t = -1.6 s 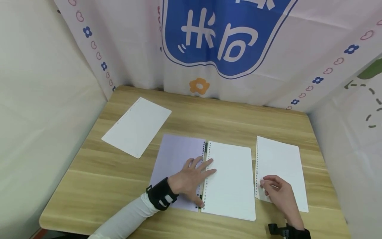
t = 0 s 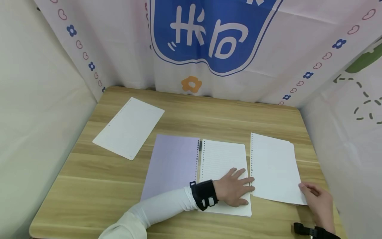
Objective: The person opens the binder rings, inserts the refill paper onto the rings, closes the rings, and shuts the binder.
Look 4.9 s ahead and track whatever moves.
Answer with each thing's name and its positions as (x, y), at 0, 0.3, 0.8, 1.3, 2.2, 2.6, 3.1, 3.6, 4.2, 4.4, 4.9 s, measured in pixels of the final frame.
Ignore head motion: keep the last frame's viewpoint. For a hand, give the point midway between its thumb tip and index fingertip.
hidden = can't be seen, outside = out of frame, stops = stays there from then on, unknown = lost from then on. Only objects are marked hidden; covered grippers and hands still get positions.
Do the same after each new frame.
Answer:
white punched refill sheet: (275, 169) (279, 169) (264, 166) (240, 171) (226, 176) stops
left hand: (246, 196) (247, 183) (233, 164) (209, 166) (201, 164) (200, 165) (201, 163) (201, 178) (203, 183) (216, 179) (245, 198)
right hand: (295, 182) (297, 181) (280, 180) (258, 177) (242, 176) (241, 176) (241, 176) (241, 177) (257, 175) (269, 172) (284, 180)

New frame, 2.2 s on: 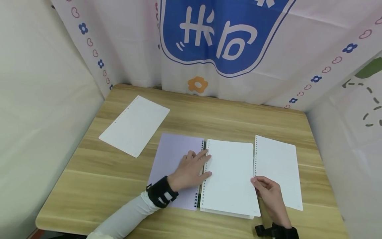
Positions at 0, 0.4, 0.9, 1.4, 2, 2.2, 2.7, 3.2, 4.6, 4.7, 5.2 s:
white punched refill sheet: (277, 171) (277, 171) (277, 171) (277, 171) (277, 171) (277, 171) (277, 171) (284, 171) (235, 168) (234, 169) (232, 172)
left hand: (206, 164) (205, 165) (206, 164) (205, 178) (207, 183) (220, 180) (248, 200) (249, 199) (207, 165) (205, 165) (205, 158)
right hand: (246, 178) (245, 177) (245, 178) (245, 179) (261, 177) (274, 174) (289, 184) (300, 183) (250, 174) (249, 174) (246, 178)

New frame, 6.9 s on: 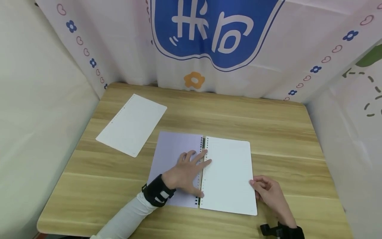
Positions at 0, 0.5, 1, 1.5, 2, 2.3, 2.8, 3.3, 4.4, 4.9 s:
white punched refill sheet: (133, 125) (133, 125) (133, 125) (133, 125) (135, 127) (134, 129) (133, 129) (131, 128) (164, 133) (197, 151)
left hand: (203, 177) (203, 180) (176, 139) (118, 116) (110, 120) (108, 123) (105, 124) (105, 121) (138, 127) (168, 150)
right hand: (245, 180) (259, 174) (204, 154) (141, 161) (137, 164) (139, 164) (141, 163) (141, 162) (178, 134) (210, 151)

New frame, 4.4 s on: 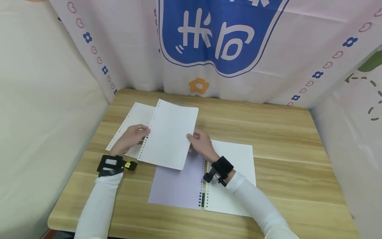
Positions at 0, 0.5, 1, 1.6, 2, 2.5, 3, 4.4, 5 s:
white punched refill sheet: (169, 135) (200, 153) (227, 169) (235, 174) (235, 174) (234, 176) (233, 177) (230, 176) (230, 176)
white punched refill sheet: (134, 122) (134, 122) (134, 122) (134, 122) (134, 122) (134, 122) (134, 122) (134, 122) (136, 132)
left hand: (145, 130) (172, 151) (196, 166) (209, 164) (209, 165) (209, 160) (208, 177) (133, 122) (121, 124)
right hand: (182, 136) (214, 153) (241, 170) (247, 173) (246, 173) (247, 173) (248, 175) (153, 158) (138, 166)

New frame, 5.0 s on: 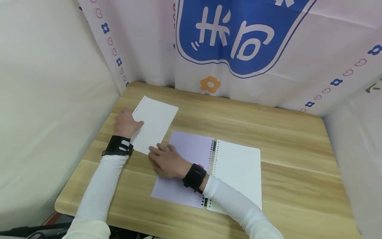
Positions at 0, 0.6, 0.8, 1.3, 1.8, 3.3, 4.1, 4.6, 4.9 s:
white punched refill sheet: (149, 126) (146, 126) (146, 125) (144, 123) (150, 123) (233, 168) (239, 176) (238, 178) (236, 180)
left hand: (132, 118) (125, 117) (124, 116) (117, 112) (127, 112) (197, 155) (213, 160) (212, 159) (211, 163)
right hand: (146, 160) (145, 161) (145, 161) (151, 146) (166, 127) (247, 168) (252, 178) stops

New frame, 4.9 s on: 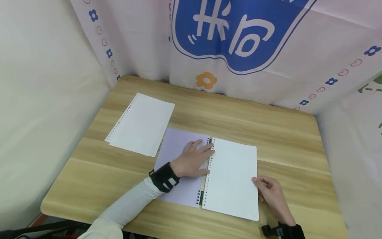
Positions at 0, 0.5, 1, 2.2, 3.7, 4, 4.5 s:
white punched refill sheet: (143, 124) (143, 124) (143, 124) (143, 124) (137, 123) (147, 128) (169, 138)
left hand: (207, 161) (207, 173) (206, 178) (132, 117) (113, 115) (124, 119) (146, 130)
right hand: (246, 179) (244, 188) (247, 193) (152, 156) (147, 138) (157, 132) (182, 133)

